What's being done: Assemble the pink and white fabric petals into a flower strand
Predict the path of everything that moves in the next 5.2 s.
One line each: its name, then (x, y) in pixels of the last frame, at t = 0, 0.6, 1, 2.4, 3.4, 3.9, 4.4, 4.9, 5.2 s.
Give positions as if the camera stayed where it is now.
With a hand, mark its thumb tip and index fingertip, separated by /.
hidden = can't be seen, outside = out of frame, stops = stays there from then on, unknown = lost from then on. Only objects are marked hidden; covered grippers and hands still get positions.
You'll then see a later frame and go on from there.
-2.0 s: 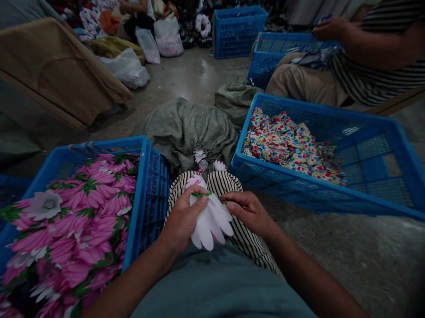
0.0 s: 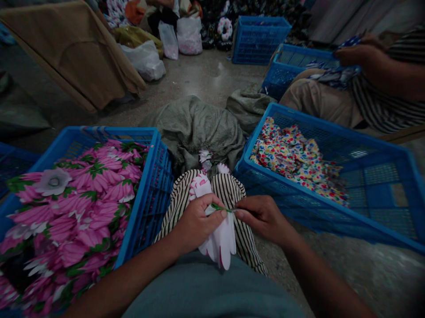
pink and white fabric flower: (220, 236) (220, 225) (226, 224) (223, 230) (216, 214) (215, 210) (217, 209) (217, 203) (218, 205)
small metal thread snips: (235, 210) (234, 205) hidden (232, 208) (240, 203) (237, 208) (234, 204) (241, 201) (241, 201)
left hand: (227, 211)/(224, 214) (222, 204)/(218, 203) (219, 210)/(223, 210) (221, 208)/(217, 208) (218, 194)/(209, 192) (215, 191)/(207, 188) (215, 191)/(209, 187) (213, 187)/(207, 186) (213, 188)/(207, 186)
right hand: (234, 214)/(236, 222) (239, 204)/(232, 215) (235, 208)/(231, 222) (238, 206)/(240, 222) (245, 197)/(233, 213) (235, 212)/(230, 211) (229, 207)/(224, 210) (229, 204)/(226, 201) (226, 208)/(225, 201)

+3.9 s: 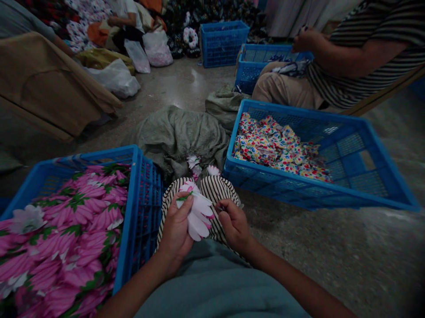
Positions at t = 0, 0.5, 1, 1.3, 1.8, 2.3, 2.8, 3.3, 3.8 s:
pink and white fabric flower: (198, 215) (200, 214) (200, 208) (201, 209) (206, 205) (210, 219) (204, 229) stops
small metal thread snips: (220, 208) (217, 205) (223, 200) (222, 200) (226, 197) (225, 200) (225, 202) (217, 205) (216, 205)
left hand: (195, 196)/(188, 195) (195, 197)/(190, 194) (193, 193)/(189, 193) (193, 193)/(189, 193) (197, 195)/(191, 191) (206, 208)/(206, 195) (209, 202)/(210, 205) (213, 202)/(210, 204) (214, 204)/(210, 206)
right hand: (219, 212)/(214, 212) (212, 209)/(208, 213) (211, 205)/(210, 203) (208, 210)/(208, 203) (211, 205)/(210, 199) (214, 211)/(218, 211) (225, 201)/(219, 214) (216, 205)/(221, 217) (218, 205)/(225, 219)

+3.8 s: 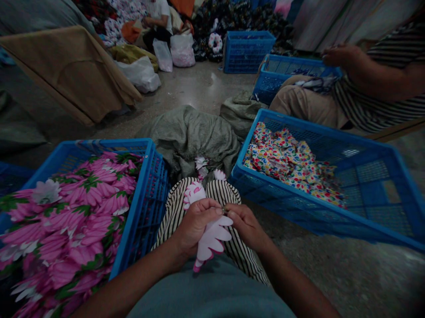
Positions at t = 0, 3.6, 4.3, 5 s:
pink and white fabric flower: hidden (197, 207) (202, 217) (209, 236)
small metal thread snips: (225, 211) hidden (237, 206) (230, 206)
left hand: (225, 210)/(219, 212) (112, 198)/(91, 185) (197, 218)/(207, 218) (212, 215)/(209, 215)
right hand: (228, 211)/(232, 228) (230, 204)/(234, 214) (222, 210)/(224, 210) (212, 213)/(214, 212)

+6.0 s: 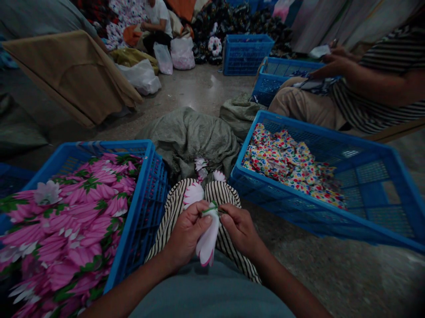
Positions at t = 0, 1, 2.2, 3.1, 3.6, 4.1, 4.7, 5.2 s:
pink and white fabric flower: (208, 235) (210, 235) (215, 220) (220, 217) (223, 217) (218, 220) (221, 237) (222, 240)
small metal thread snips: (221, 212) (230, 210) hidden (242, 209) (246, 207) (249, 213) (234, 205) (234, 206)
left hand: (212, 218)/(210, 214) (216, 218)/(216, 224) (212, 227)/(217, 232) (211, 210)/(212, 201) (213, 214)/(210, 203) (212, 213)/(208, 199) (220, 221)/(222, 212) (220, 216)/(219, 220)

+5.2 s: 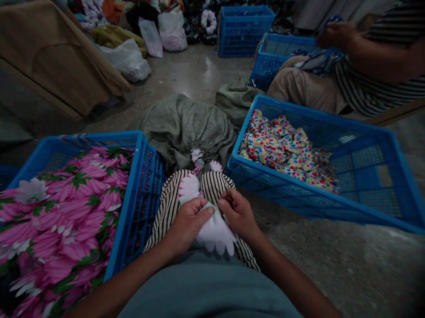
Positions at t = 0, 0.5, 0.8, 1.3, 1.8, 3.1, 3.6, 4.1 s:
pink and white fabric flower: (216, 231) (215, 229) (215, 229) (210, 203) (208, 203) (209, 216) (207, 214) (46, 197)
small metal thread snips: (229, 197) (223, 206) (223, 207) (234, 203) (227, 205) (228, 216) (227, 214) (232, 205)
left hand: (214, 207)/(213, 211) (216, 208)/(214, 214) (215, 209)/(213, 215) (199, 191)/(203, 188) (199, 191)/(203, 187) (211, 203)/(210, 205) (194, 189)/(203, 208) (86, 189)/(72, 182)
right hand: (220, 202)/(223, 207) (223, 213)/(218, 211) (227, 208)/(224, 214) (226, 209)/(223, 212) (218, 209)/(217, 214) (222, 224)/(223, 228) (215, 222)/(211, 230) (223, 207)/(222, 218)

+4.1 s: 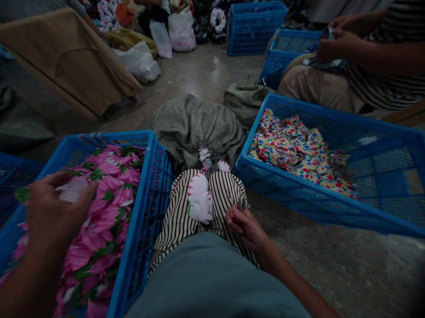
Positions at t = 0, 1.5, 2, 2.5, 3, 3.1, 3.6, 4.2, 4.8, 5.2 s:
pink and white fabric flower: (200, 203) (210, 222) (206, 229) (202, 228) (205, 232) (205, 231) (205, 233) (213, 208) (197, 220) (205, 234)
small metal thread snips: (243, 206) (238, 211) (228, 210) (219, 219) (218, 207) (218, 207) (215, 205) (235, 199) (225, 214) (217, 212)
left hand: (105, 184)/(93, 177) (205, 208)/(202, 212) (209, 210)/(208, 214) (206, 201)/(202, 205) (209, 203)/(206, 208) (208, 202)/(205, 207) (208, 203)/(205, 209) (204, 202)/(203, 201) (202, 199)/(201, 209) (213, 215)/(211, 223)
right hand: (233, 208)/(232, 219) (224, 212)/(226, 218) (217, 218)/(215, 214) (222, 221)/(216, 226) (216, 213)/(213, 214) (218, 213)/(215, 213) (216, 211)/(212, 217) (225, 203)/(227, 206) (222, 216)/(217, 222) (221, 215)/(217, 225)

